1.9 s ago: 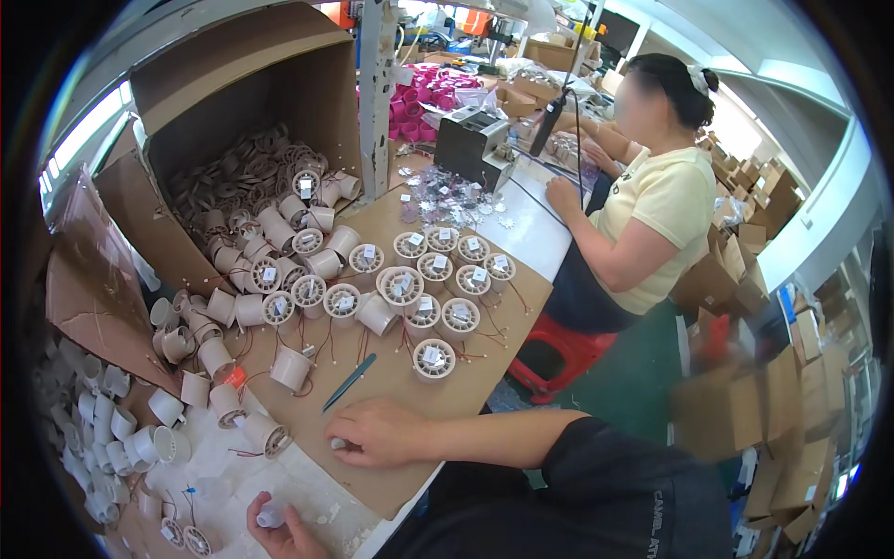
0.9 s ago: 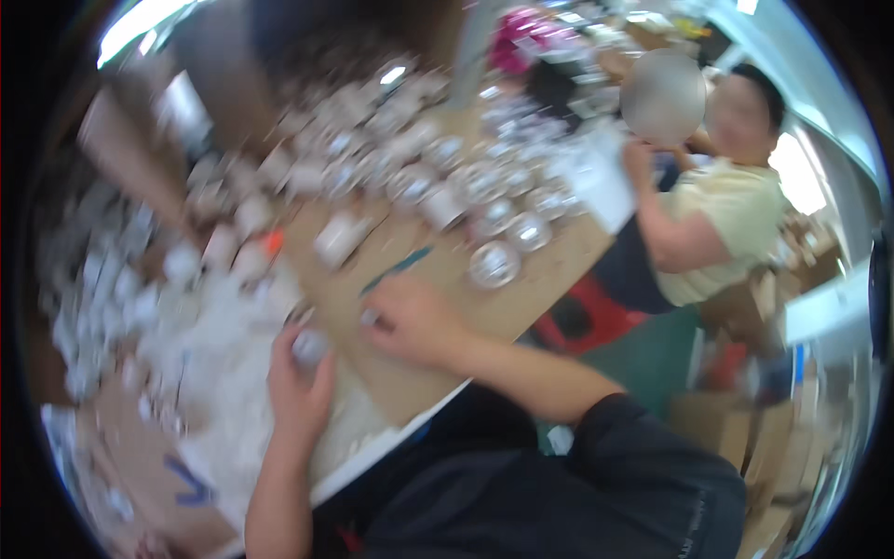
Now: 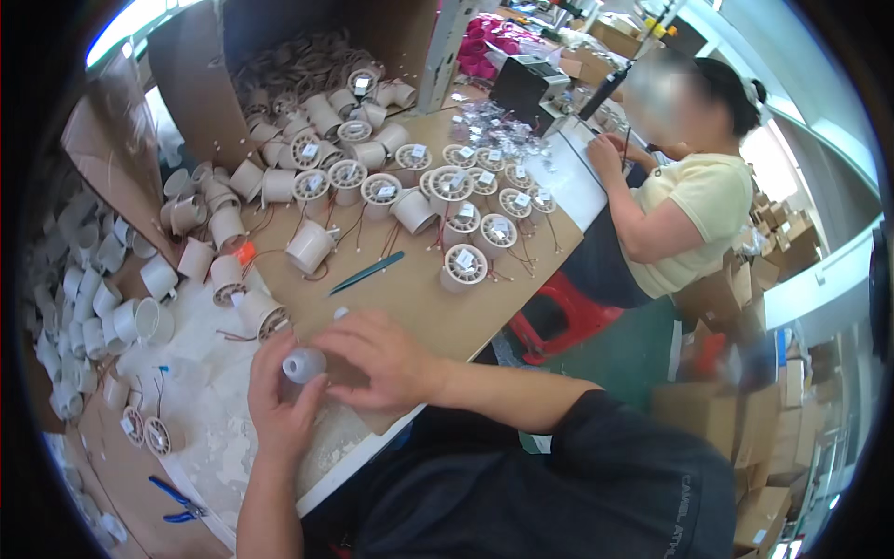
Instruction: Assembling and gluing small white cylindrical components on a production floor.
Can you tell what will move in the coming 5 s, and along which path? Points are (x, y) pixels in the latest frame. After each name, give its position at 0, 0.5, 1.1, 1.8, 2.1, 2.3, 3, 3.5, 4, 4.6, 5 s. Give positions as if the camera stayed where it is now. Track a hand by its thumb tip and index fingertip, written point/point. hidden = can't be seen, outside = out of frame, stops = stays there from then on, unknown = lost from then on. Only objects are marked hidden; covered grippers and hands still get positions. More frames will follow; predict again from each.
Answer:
small translucent open-neck bottle: (303, 365) (363, 348) (598, 170) (583, 173) (587, 171) (586, 171) (578, 170) (615, 166) (410, 315) (304, 384) (303, 383)
small nozzle cap with yellow needle tip: hidden hidden hidden hidden (312, 369) (311, 370) (304, 366) (303, 357) (270, 348) (264, 352) (238, 351)
left hand: (317, 380)/(289, 341) (336, 402)/(306, 349) (323, 385)/(315, 368) (329, 394)/(320, 363) (315, 385)/(308, 360) (315, 385)/(308, 360) (301, 385)/(300, 360) (310, 370)/(301, 343) (283, 349)/(271, 334) (281, 352)/(267, 337) (249, 340)/(240, 331)
right hand: (337, 383)/(320, 340) (366, 364)/(358, 318) (580, 174)/(590, 170) (567, 177)/(582, 179) (568, 178)/(585, 182) (567, 177)/(583, 181) (562, 176)/(577, 177) (591, 167)/(595, 168) (410, 341)/(405, 301) (323, 397)/(303, 365) (322, 400)/(302, 367)

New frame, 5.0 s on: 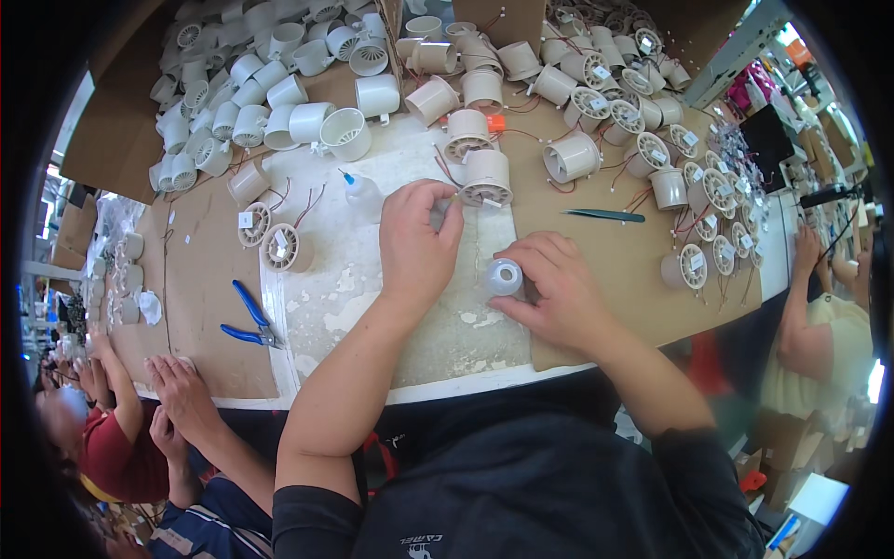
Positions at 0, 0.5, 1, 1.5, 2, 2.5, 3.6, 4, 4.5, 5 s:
beige cylindrical housing with red wires: (486, 177) (486, 177) (486, 177) (480, 176) (457, 159) stops
left hand: (453, 204)/(447, 191) (450, 207)/(442, 185) (451, 212)/(433, 176) (378, 240)/(340, 209) (381, 205)/(346, 185) (402, 213)/(366, 190) (358, 212)/(314, 189) (349, 238)/(302, 207) (377, 314)/(353, 283) (412, 336)/(400, 322)
right hand: (498, 304)/(502, 261) (500, 298)/(505, 255) (501, 301)/(505, 253) (522, 189)/(491, 208) (505, 198)/(479, 200) (516, 181)/(497, 177) (504, 197)/(500, 193) (671, 250)/(666, 233) (803, 316)/(805, 302) (790, 321)/(791, 315)

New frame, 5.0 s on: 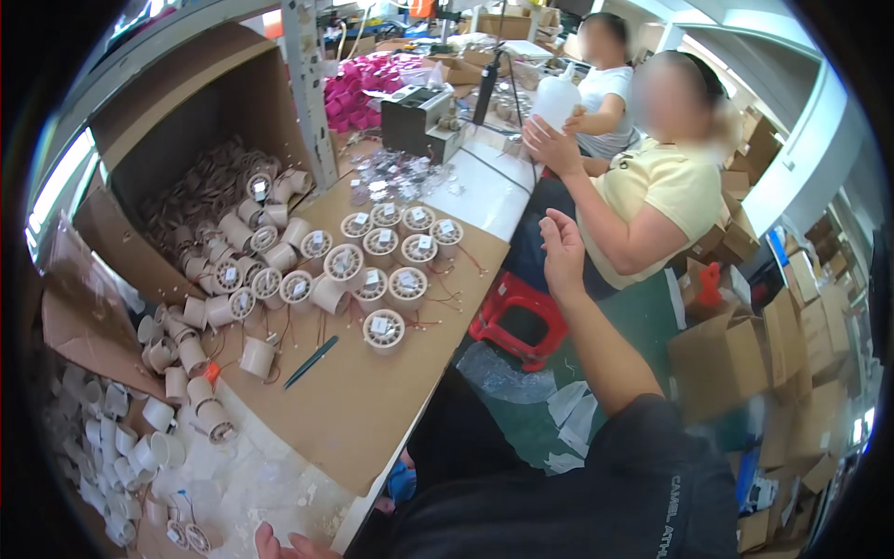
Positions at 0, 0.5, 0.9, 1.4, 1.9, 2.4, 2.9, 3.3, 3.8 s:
large white spouted refill bottle: (552, 110) (552, 110) (440, 345) (383, 383) (329, 428) (338, 421) (355, 404) (326, 419) (321, 410)
left hand: (291, 535)/(268, 535) (375, 510)/(373, 503) (419, 437)/(378, 400) (425, 413)/(361, 367) (385, 436)/(314, 408) (338, 381)/(333, 350) (333, 371)/(338, 357) (379, 395)/(329, 346) (384, 385)/(331, 347)
right hand: (544, 220)/(545, 211) (543, 246)/(555, 227) (483, 367)/(501, 246) (414, 404)/(435, 288) (384, 440)/(380, 319) (377, 445)/(364, 333) (370, 449)/(365, 339) (387, 389)/(382, 332) (339, 379)/(355, 350)

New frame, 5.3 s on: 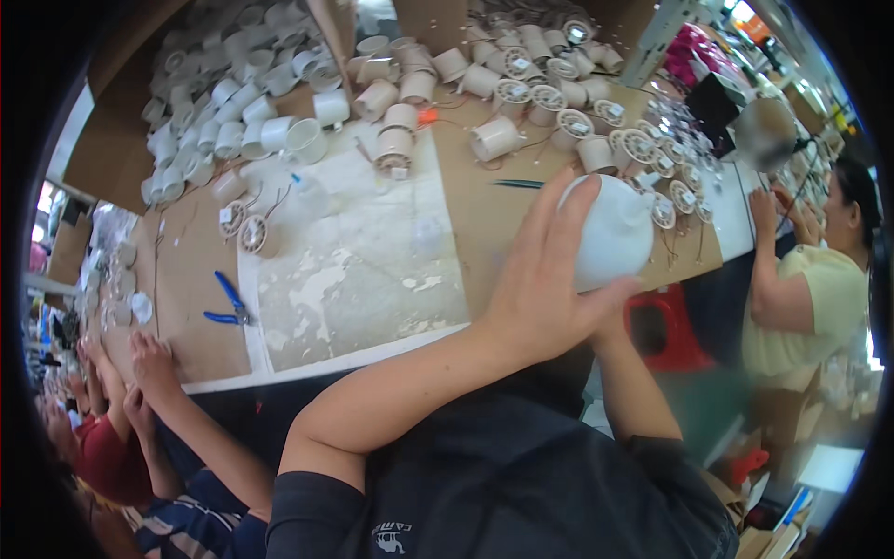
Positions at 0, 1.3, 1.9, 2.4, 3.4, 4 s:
small translucent open-neck bottle: (423, 246) (413, 251) (394, 257) (386, 255) stops
large white spouted refill bottle: (605, 232) (520, 220) (520, 211) (533, 209) (523, 215) (536, 211)
left hand: (620, 284)/(586, 189) (439, 276)/(408, 216) (416, 267)/(386, 237) (399, 264)/(359, 219) (583, 157)/(571, 167) (374, 256)/(341, 209)
right hand: (538, 284)/(571, 219) (524, 275)/(544, 174) (518, 271)/(550, 166) (503, 277)/(541, 185) (494, 287)/(542, 179) (506, 283)/(531, 190)

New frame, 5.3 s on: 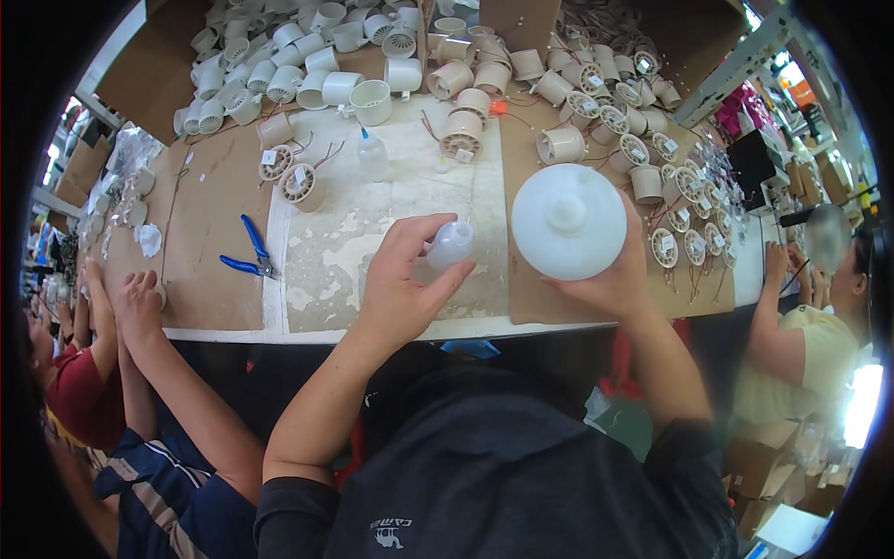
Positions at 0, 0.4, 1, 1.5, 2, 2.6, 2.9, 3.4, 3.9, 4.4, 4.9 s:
large white spouted refill bottle: (568, 222) (556, 222) (559, 218) (567, 212) (578, 206) (581, 200) (582, 199) (581, 196) stops
right hand: (548, 280)/(602, 186) (566, 262)/(588, 179) (586, 248)/(584, 171) (598, 232)/(586, 161) (618, 226)/(590, 155) (624, 217)/(594, 147) (627, 215)/(591, 147) (628, 210)/(589, 144) (638, 210)/(586, 143) (641, 206)/(583, 143) (648, 198)/(580, 139)

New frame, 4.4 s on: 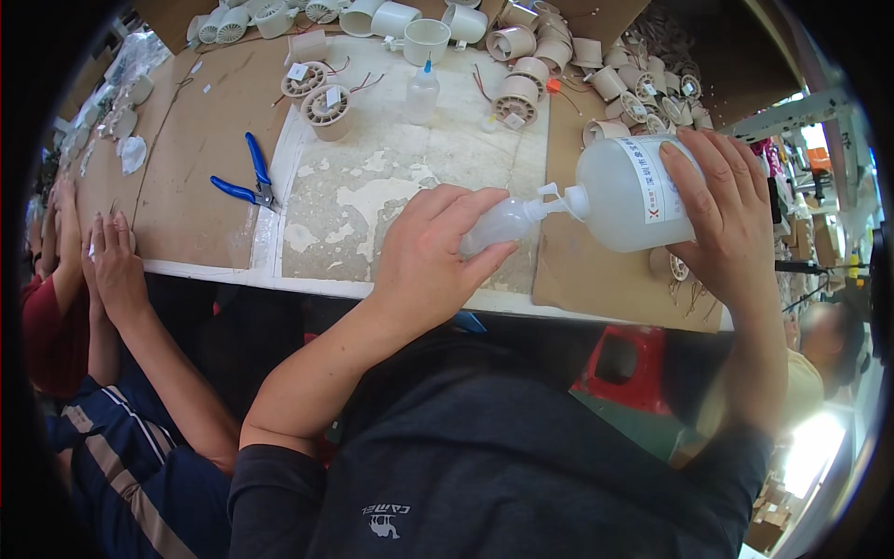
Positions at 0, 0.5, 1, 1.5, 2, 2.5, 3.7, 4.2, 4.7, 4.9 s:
right hand: (682, 219)/(665, 149) (691, 214)/(664, 145) (693, 213)/(662, 142) (695, 214)/(661, 142) (696, 214)/(658, 140) (694, 208)/(654, 142) (693, 206)/(642, 138) stops

